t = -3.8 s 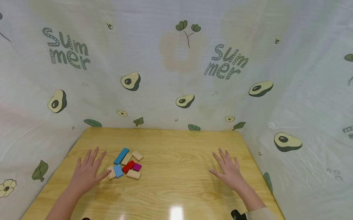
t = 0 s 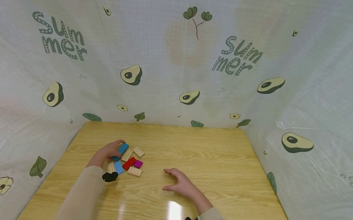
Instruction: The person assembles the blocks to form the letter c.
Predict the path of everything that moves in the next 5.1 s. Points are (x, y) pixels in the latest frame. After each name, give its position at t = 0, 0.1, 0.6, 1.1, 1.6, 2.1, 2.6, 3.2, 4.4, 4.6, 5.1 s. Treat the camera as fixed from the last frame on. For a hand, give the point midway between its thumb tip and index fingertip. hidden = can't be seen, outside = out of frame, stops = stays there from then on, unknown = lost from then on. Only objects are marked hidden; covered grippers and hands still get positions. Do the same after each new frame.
long blue block: (122, 150) (122, 150) (131, 146) (147, 152) (162, 159) (169, 163) (168, 164) (168, 166) (169, 167) (169, 166) (169, 162)
left hand: (121, 152) (121, 151) (131, 147) (147, 151) (163, 159) (169, 164) (168, 165) (170, 167) (166, 171) (166, 169) (166, 167)
right hand: (163, 181) (163, 181) (166, 175) (174, 169) (180, 168) (178, 166) (173, 165) (171, 167) stops

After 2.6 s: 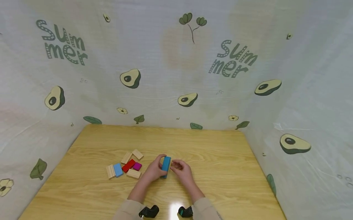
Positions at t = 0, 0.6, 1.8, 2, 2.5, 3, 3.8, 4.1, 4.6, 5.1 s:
left hand: (167, 167) (168, 168) (164, 172) (164, 171) (164, 169) (164, 169) (147, 166) (136, 166) (126, 168) (122, 169)
right hand: (171, 167) (169, 169) (168, 173) (168, 172) (168, 170) (168, 170) (159, 167) (149, 169) (137, 177) (135, 180)

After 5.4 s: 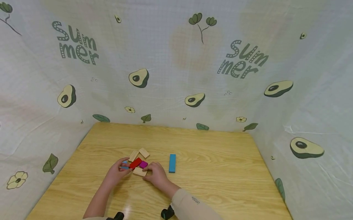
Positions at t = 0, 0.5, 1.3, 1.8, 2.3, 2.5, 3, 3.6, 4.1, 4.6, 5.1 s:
plain wooden block: (140, 172) (144, 173) (163, 171) (172, 175) (180, 179) (181, 180) (180, 182) (180, 182) (178, 181) stops
left hand: (129, 166) (132, 166) (147, 166) (161, 165) (170, 161) (172, 160) (173, 165) stops
right hand: (141, 177) (146, 176) (165, 175) (175, 179) (182, 183) (184, 185) (182, 188) (181, 189) (179, 187) stops

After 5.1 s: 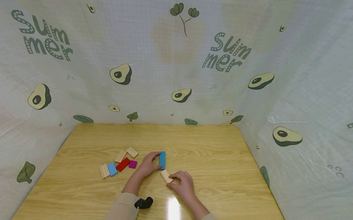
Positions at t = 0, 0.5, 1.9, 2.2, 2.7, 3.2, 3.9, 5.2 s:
right hand: (168, 183) (167, 184) (167, 184) (168, 184) (168, 184) (168, 184) (169, 182) (138, 163)

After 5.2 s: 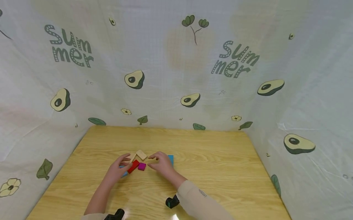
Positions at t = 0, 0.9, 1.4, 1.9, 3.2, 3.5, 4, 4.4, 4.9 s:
plain wooden block: (141, 155) (141, 154) (140, 154) (141, 156) (159, 147) (166, 146) (174, 146) (177, 147) (178, 148)
left hand: (130, 161) (123, 164) (124, 164) (126, 164) (153, 160) (160, 158) (168, 158) (170, 158) (167, 160)
right hand: (148, 164) (140, 161) (140, 161) (143, 159) (162, 149) (168, 149) (176, 148) (180, 149) (182, 150)

